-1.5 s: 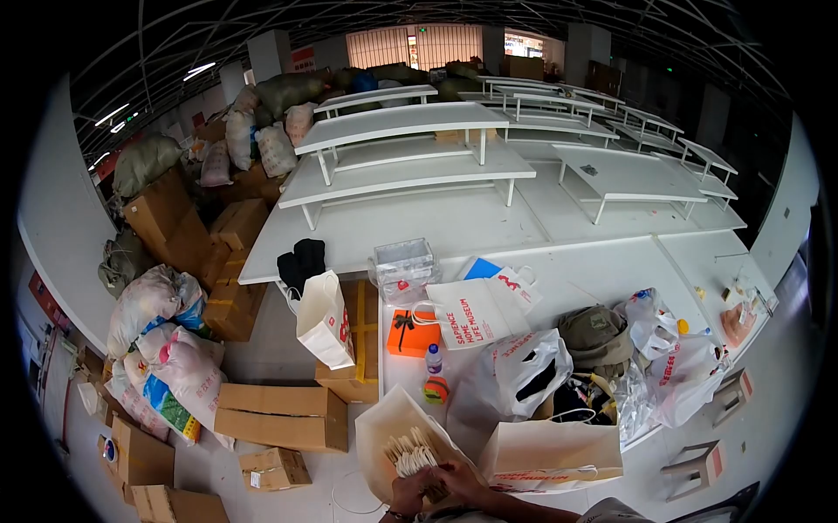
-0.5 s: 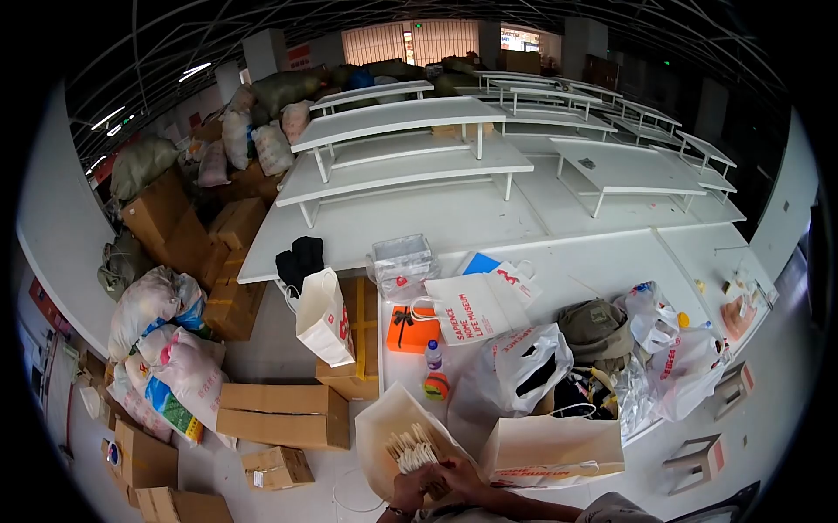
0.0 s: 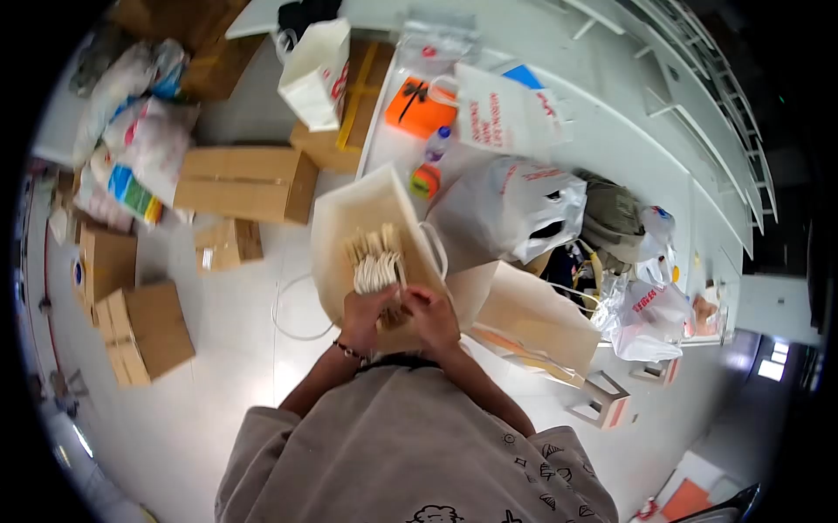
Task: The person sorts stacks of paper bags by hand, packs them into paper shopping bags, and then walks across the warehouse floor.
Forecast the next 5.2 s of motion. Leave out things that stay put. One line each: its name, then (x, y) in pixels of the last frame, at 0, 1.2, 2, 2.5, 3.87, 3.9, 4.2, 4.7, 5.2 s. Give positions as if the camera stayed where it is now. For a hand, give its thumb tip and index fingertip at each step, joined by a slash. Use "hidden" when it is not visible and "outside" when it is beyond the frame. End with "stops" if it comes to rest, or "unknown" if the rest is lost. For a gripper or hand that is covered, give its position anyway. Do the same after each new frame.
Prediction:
stack of folded white paper bags with red lettering: (392, 256) (395, 254) (388, 258) (395, 255) (409, 253) (414, 251) (436, 255) (400, 255) (378, 256)
stack of folded cream paper bags: (367, 260) (359, 260) (358, 262) (358, 261) (357, 267) (357, 267) (356, 266) (353, 268) (346, 268)
left hand: (395, 288)/(396, 290) (372, 283)/(372, 277) (371, 283)/(371, 274) (372, 283)/(370, 274) (355, 285)/(352, 278) stops
right hand: (399, 296)/(397, 297) (399, 279)/(401, 278) (380, 290)/(384, 290) (396, 279)/(403, 281) (472, 261)/(467, 275) (483, 258)/(479, 274) (547, 252)/(538, 280) (412, 285)/(426, 260) (376, 271)/(389, 274)

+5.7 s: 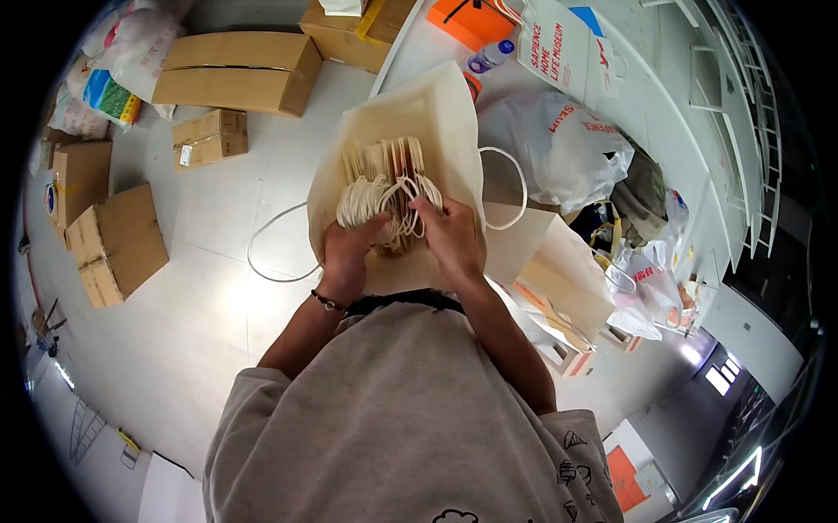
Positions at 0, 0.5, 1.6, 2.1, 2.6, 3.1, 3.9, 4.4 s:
stack of folded white paper bags with red lettering: (415, 178) (434, 178) (405, 181) (405, 177) (429, 181) (438, 180) (416, 186) (413, 180)
right hand: (417, 198)/(413, 208) (444, 200)/(438, 211) (395, 212)/(398, 215) (387, 218)/(396, 218) (438, 205)/(435, 211) (456, 205)/(444, 206) (405, 214)/(410, 215) (390, 216)/(404, 207)

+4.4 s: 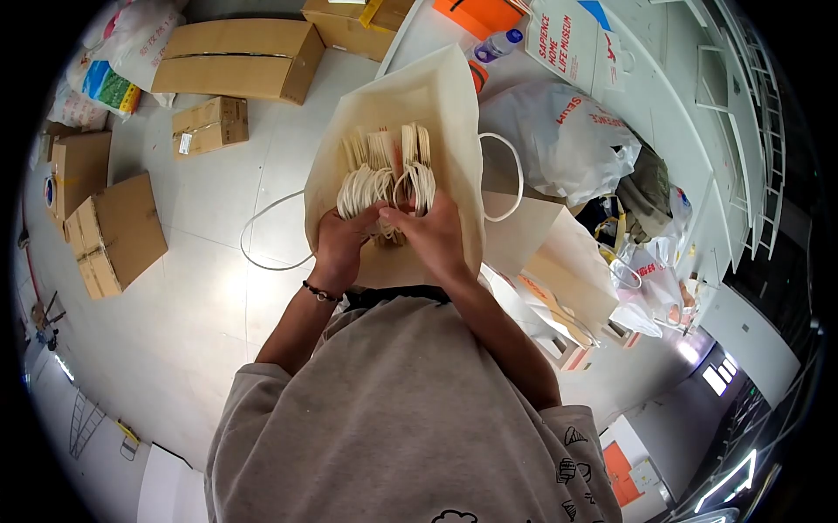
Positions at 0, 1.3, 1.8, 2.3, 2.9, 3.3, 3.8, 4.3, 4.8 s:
stack of folded white paper bags with red lettering: (415, 167) (411, 172) (430, 169) (412, 172) (432, 169) (412, 174) (424, 173) (429, 171) (417, 174)
left hand: (379, 205)/(380, 195) (377, 205)/(379, 198) (374, 206)/(375, 196) (388, 209)/(385, 197) (366, 204)/(371, 197) (385, 207)/(384, 193) (372, 205)/(377, 199) (360, 204)/(369, 200) (373, 206)/(377, 197)
right hand: (390, 204)/(406, 195) (394, 217)/(399, 213) (421, 199)/(420, 200) (398, 203)/(398, 201) (431, 191)/(421, 200) (397, 201)/(398, 201) (416, 200)/(416, 209) (419, 191)/(423, 190) (405, 204)/(403, 210)

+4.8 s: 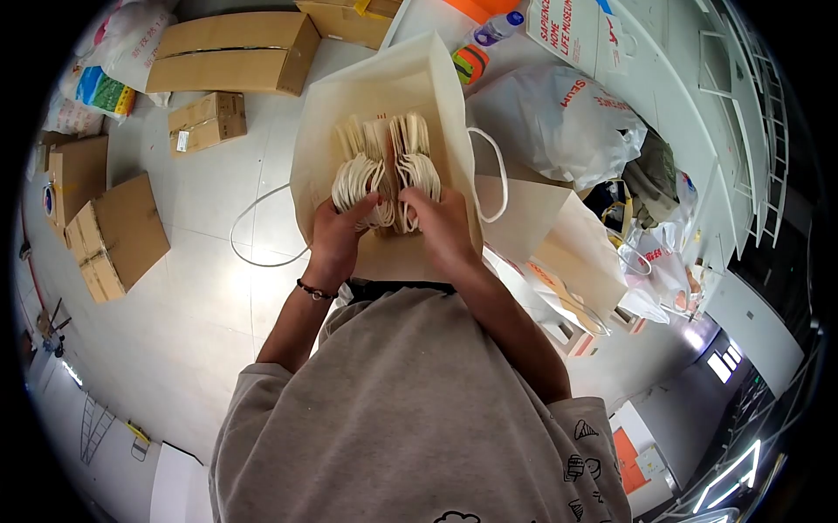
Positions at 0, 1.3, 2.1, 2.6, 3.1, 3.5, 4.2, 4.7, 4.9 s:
stack of folded white paper bags with red lettering: (414, 160) (417, 161) (412, 160) (419, 160) (435, 158) (414, 158) stops
left hand: (369, 195)/(373, 185) (374, 197)/(371, 186) (373, 197)/(375, 187) (373, 198)/(372, 187) (353, 191)/(362, 186) (370, 195)/(370, 185) (363, 195)/(374, 189) (373, 199)/(380, 191) unknown
right hand: (402, 191)/(401, 198) (399, 184)/(400, 183) (398, 188)/(396, 194) (410, 191)/(408, 201) (441, 180)/(432, 198) (403, 186)/(401, 198) (388, 192)/(390, 189) stops

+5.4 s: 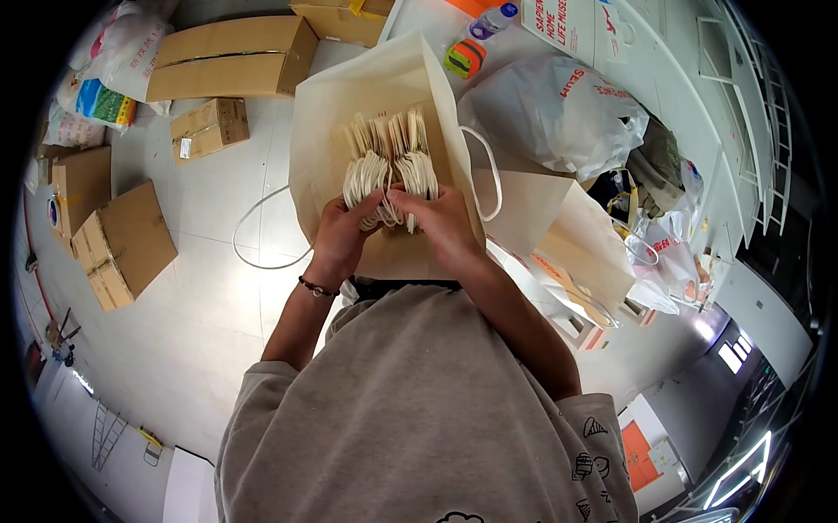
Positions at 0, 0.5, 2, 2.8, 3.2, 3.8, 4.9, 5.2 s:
stack of folded white paper bags with red lettering: (411, 157) (414, 158) (410, 159) (410, 158) (417, 159) (429, 147) (443, 199) (445, 201)
stack of folded cream paper bags: (367, 163) (364, 163) (364, 164) (362, 163) (362, 163) (370, 160) (383, 142) (423, 147)
left hand: (374, 190)/(387, 187) (374, 193)/(382, 188) (395, 205)/(393, 197) (378, 194)/(384, 189) (374, 191)/(382, 189) (374, 207)/(376, 206) (365, 269)/(352, 233) (308, 288)/(312, 283)
right hand: (394, 192)/(395, 189) (393, 199)/(396, 191) (393, 192)/(396, 199) (393, 196)/(394, 194) (396, 194)/(397, 190) (430, 197)/(435, 174) (464, 185)/(476, 195) (466, 184)/(482, 198)

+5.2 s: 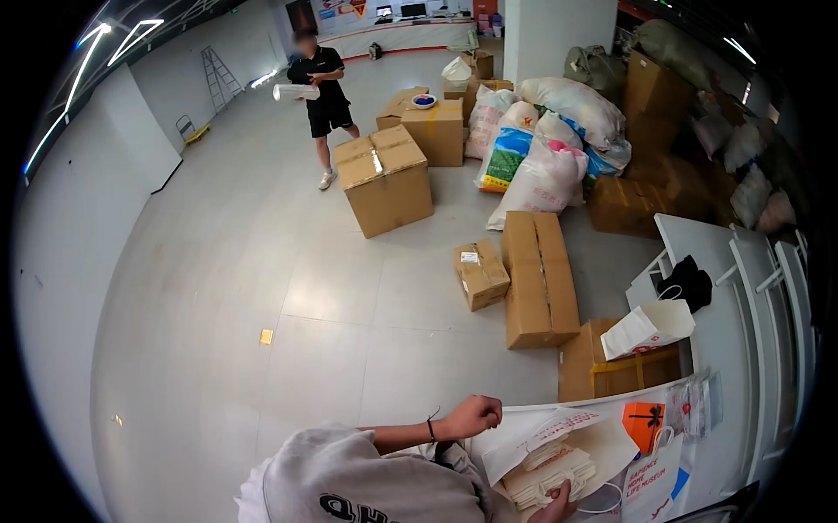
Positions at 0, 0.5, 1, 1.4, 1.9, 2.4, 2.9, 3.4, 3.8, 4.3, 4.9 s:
large cream paper shopping bag: (550, 454) (551, 456) (552, 457) (552, 455) (553, 458) (553, 463) (566, 466) (568, 471) (579, 465) (562, 461) (566, 474)
stack of folded white paper bags with red lettering: (550, 477) (547, 476) (545, 476) (543, 474) (547, 473) (551, 475) (568, 469) (572, 476) (582, 479) (619, 487) outside
left hand: (492, 423)/(496, 425) (471, 454)/(508, 427) (485, 473)/(514, 436) (492, 475)/(516, 438) (486, 454)/(516, 431) (500, 464)/(521, 436) (487, 473)/(521, 440) (501, 471)/(527, 442) (522, 474)/(548, 440) (509, 474)/(535, 445) (500, 471)/(523, 459)
right hand: (567, 481)/(557, 492) (564, 480)/(557, 489) (563, 481)/(558, 488) (561, 481)/(556, 487) (567, 479)/(566, 478) (564, 483)/(563, 486) (567, 484)/(564, 488) (572, 487)/(569, 490) (586, 489)/(585, 490) outside unknown

